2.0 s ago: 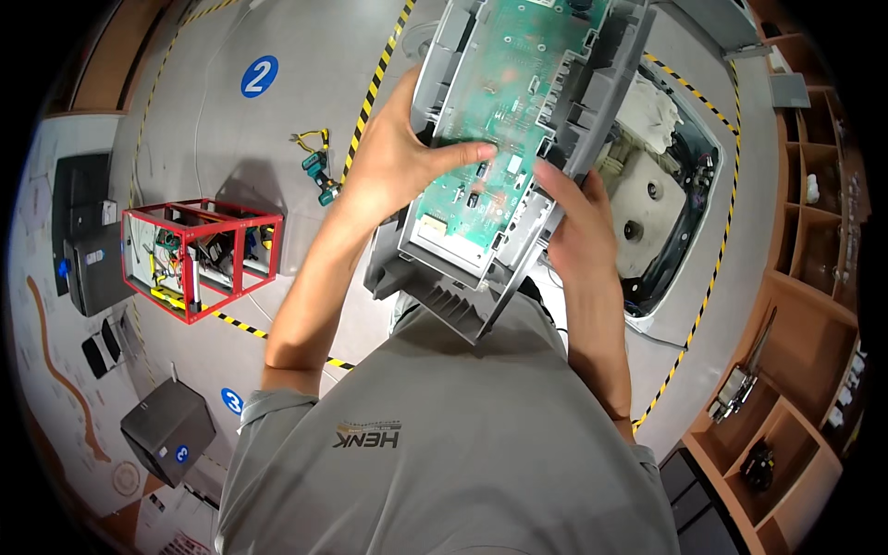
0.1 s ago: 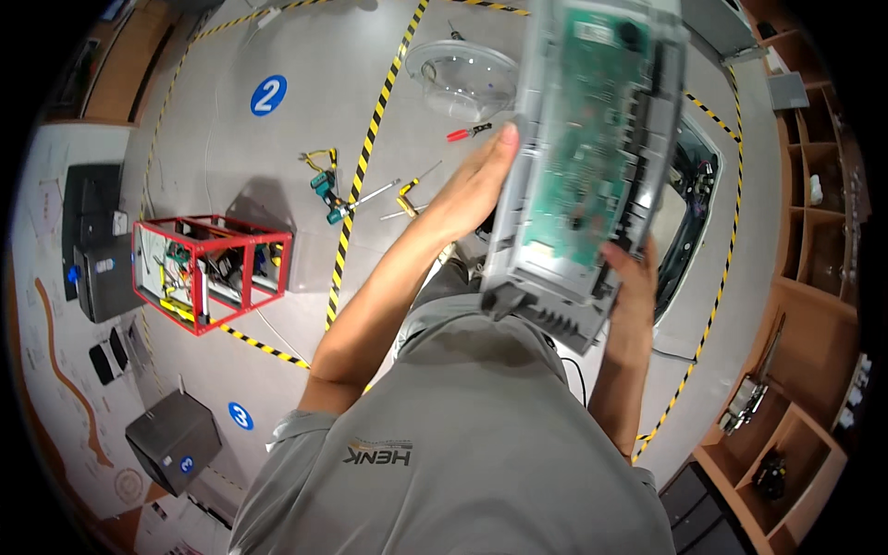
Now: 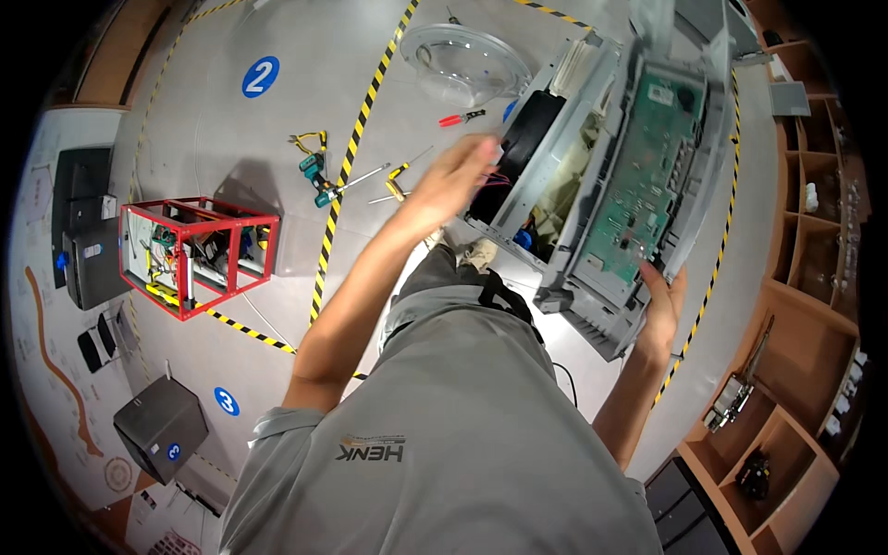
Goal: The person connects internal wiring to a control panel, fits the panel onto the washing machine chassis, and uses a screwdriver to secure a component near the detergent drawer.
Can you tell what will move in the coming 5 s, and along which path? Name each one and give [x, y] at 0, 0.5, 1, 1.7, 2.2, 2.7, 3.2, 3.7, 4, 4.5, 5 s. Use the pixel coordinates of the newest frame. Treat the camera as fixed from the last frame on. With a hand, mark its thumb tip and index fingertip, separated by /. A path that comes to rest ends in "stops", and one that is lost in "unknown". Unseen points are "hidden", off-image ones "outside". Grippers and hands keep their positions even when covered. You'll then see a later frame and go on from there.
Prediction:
silver washing machine control panel with green circuit board: [658, 146] [654, 219] [495, 96] [338, 73] [400, 96] [426, 136] [510, 185] [602, 182] [598, 175] [586, 144] [557, 129]
left hand: [486, 145]/[495, 147] [413, 219]/[418, 219] [501, 157]/[477, 108] [297, 123]/[340, 102] [360, 126]/[400, 129] [396, 150]/[421, 165] [293, 200]/[307, 202] [296, 234]/[300, 237] [313, 199]/[316, 204] [365, 99]/[364, 103] [479, 65]/[482, 82]
right hand: [644, 265]/[657, 238] [629, 301]/[635, 285] [456, 249]/[497, 205] [355, 214]/[407, 184] [369, 232]/[415, 223] [397, 254]/[438, 258] [457, 298]/[508, 308] [537, 294]/[572, 304] [536, 280]/[570, 289] [498, 220]/[541, 239] [460, 170]/[505, 194]

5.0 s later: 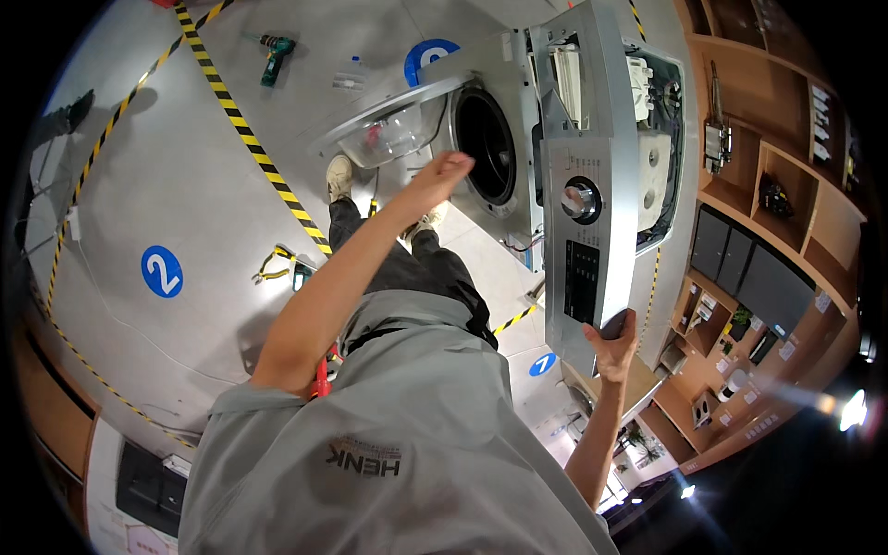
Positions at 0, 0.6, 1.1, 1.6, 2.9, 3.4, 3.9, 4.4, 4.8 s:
silver washing machine control panel with green circuit board: [591, 205] [563, 193] [564, 183] [567, 172] [568, 155] stops
left hand: [462, 163]/[461, 162] [517, 147]/[544, 161] [515, 153]/[537, 169] [522, 153]/[541, 171] [535, 139]/[540, 162] [541, 138]/[534, 164] [543, 140]/[530, 166] [537, 138]/[531, 165] [535, 137]/[528, 163]
right hand: [580, 324]/[608, 312] [563, 312]/[595, 293] [607, 121]/[612, 103] [574, 78]/[591, 54] [597, 95]/[609, 79] [585, 103]/[605, 85] [586, 105]/[606, 88] [583, 105]/[601, 88] [579, 104]/[596, 84]

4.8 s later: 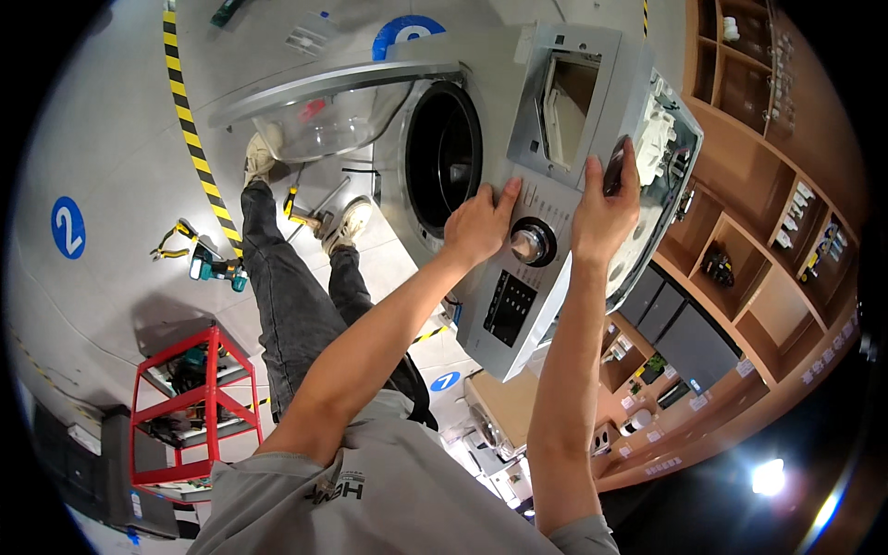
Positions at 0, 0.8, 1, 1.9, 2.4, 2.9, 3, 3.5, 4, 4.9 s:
silver washing machine control panel with green circuit board: [552, 219] [420, 159] [392, 201] [440, 357] [392, 371] [375, 374] [382, 374] [402, 383] [436, 386] [415, 349]
colored wire harness with white connector: hidden [487, 298] [487, 298] [487, 298] [487, 298] [443, 255] [458, 270] [494, 271] [490, 289] [458, 293]
left hand: [516, 180]/[491, 205] [430, 194]/[464, 208] [406, 187]/[443, 202] [515, 234]/[569, 218] [461, 264]/[512, 272] [444, 294]/[487, 274] [451, 299]/[491, 278] [466, 316]/[500, 294] [488, 326]/[515, 304] [452, 298]/[479, 280]
right hand: [597, 159]/[627, 141] [438, 355]/[505, 305] [462, 385]/[481, 365] [482, 366]/[477, 347] [442, 341]/[426, 317] [403, 278]/[402, 272] [427, 296]/[434, 289] [478, 297]/[483, 292] [475, 307]/[486, 301] [407, 326]/[415, 313]

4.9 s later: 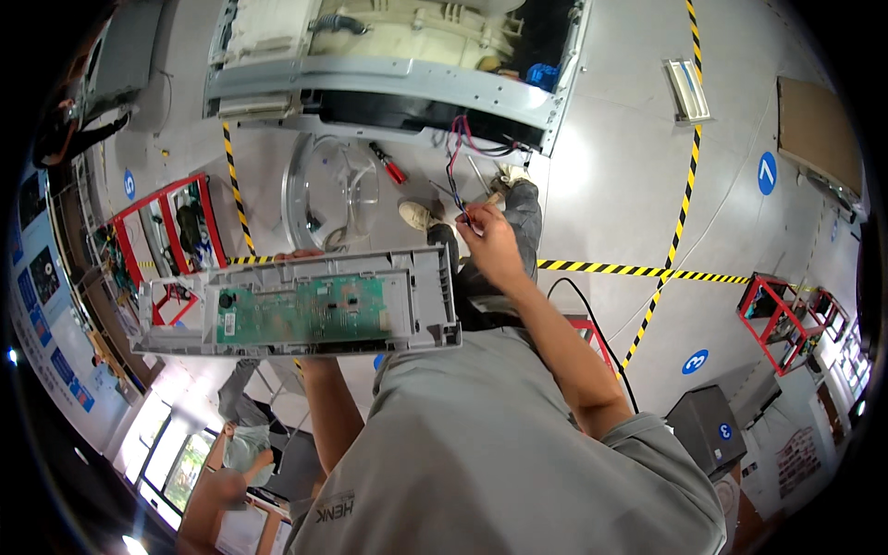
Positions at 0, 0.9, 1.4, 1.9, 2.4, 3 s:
silver washing machine control panel with green circuit board: [294, 305] [277, 314] [280, 304] [283, 309] [288, 318] [284, 307]
colored wire harness with white connector: [454, 166] [506, 184] [538, 155] [536, 138] [537, 138] [546, 136]
left hand: [270, 287]/[281, 260] [246, 251]/[256, 237] [226, 241]/[237, 220] [219, 254]/[222, 221] [234, 303]/[220, 228] [214, 262]/[212, 232]
right hand: [460, 229]/[467, 210] [511, 224]/[492, 215] [549, 204]/[524, 179] [552, 189]/[534, 163] [554, 186]/[533, 162] [538, 184]/[521, 155]

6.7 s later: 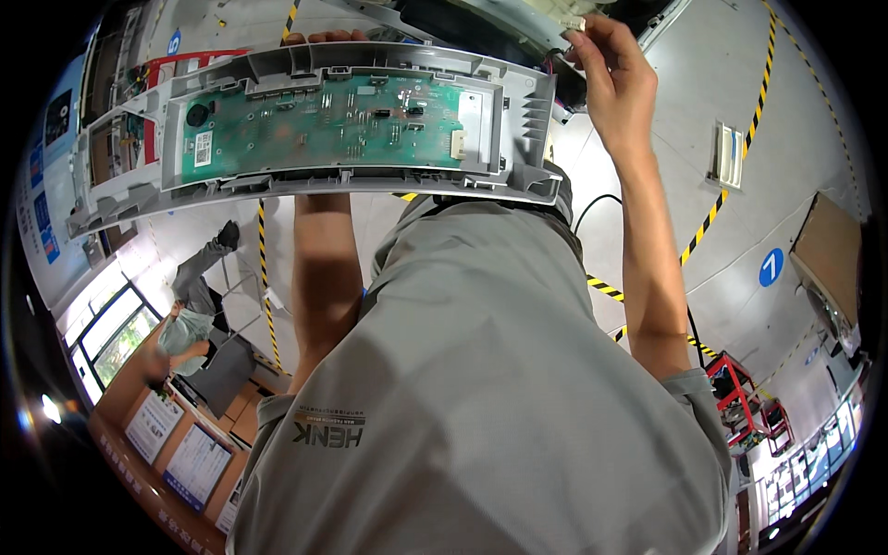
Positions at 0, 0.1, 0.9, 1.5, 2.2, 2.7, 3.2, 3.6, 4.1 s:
colored wire harness with white connector: [558, 55] [549, 50] [531, 81] [528, 86] [526, 90] [528, 89] [526, 105] [534, 98] [531, 97]
right hand: [573, 40]/[566, 25] [567, 29]/[561, 15] [518, 141]/[500, 123] [506, 148]/[502, 133] [500, 154]/[500, 138] [497, 155]/[497, 143] [498, 155]/[493, 144] [496, 176]/[489, 159] [499, 185]/[483, 155]

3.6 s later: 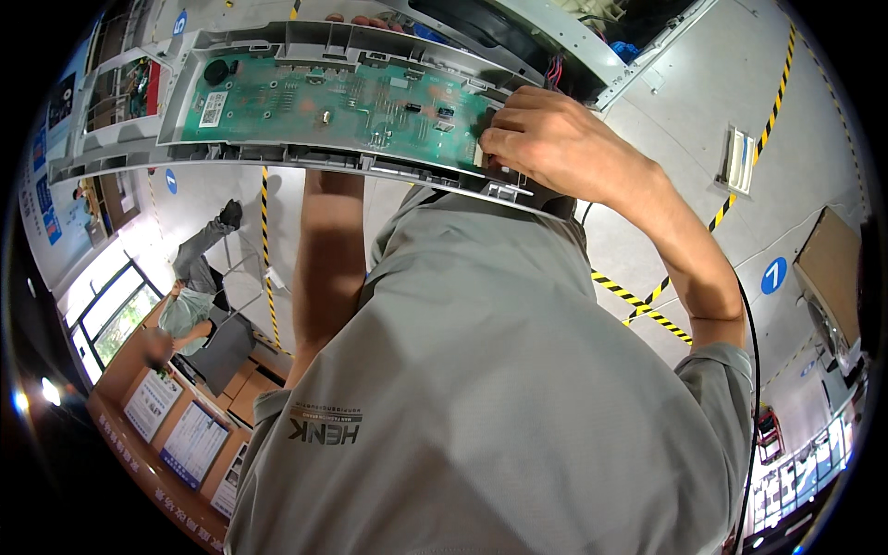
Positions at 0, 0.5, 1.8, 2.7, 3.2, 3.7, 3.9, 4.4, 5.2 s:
silver washing machine control panel with green circuit board: hidden hidden [316, 109] [295, 100] [298, 105] [306, 116] [309, 112] [313, 107] [329, 111]
colored wire harness with white connector: [548, 80] [545, 80] [544, 71] hidden hidden [522, 112] stops
right hand: [504, 160]/[498, 142] [507, 169]/[492, 137] [518, 156]/[509, 146] [490, 145]/[468, 99] [335, 175]/[267, 113] [327, 176]/[265, 126] [345, 171]/[302, 115] [424, 217]/[376, 154] [493, 213]/[479, 179]

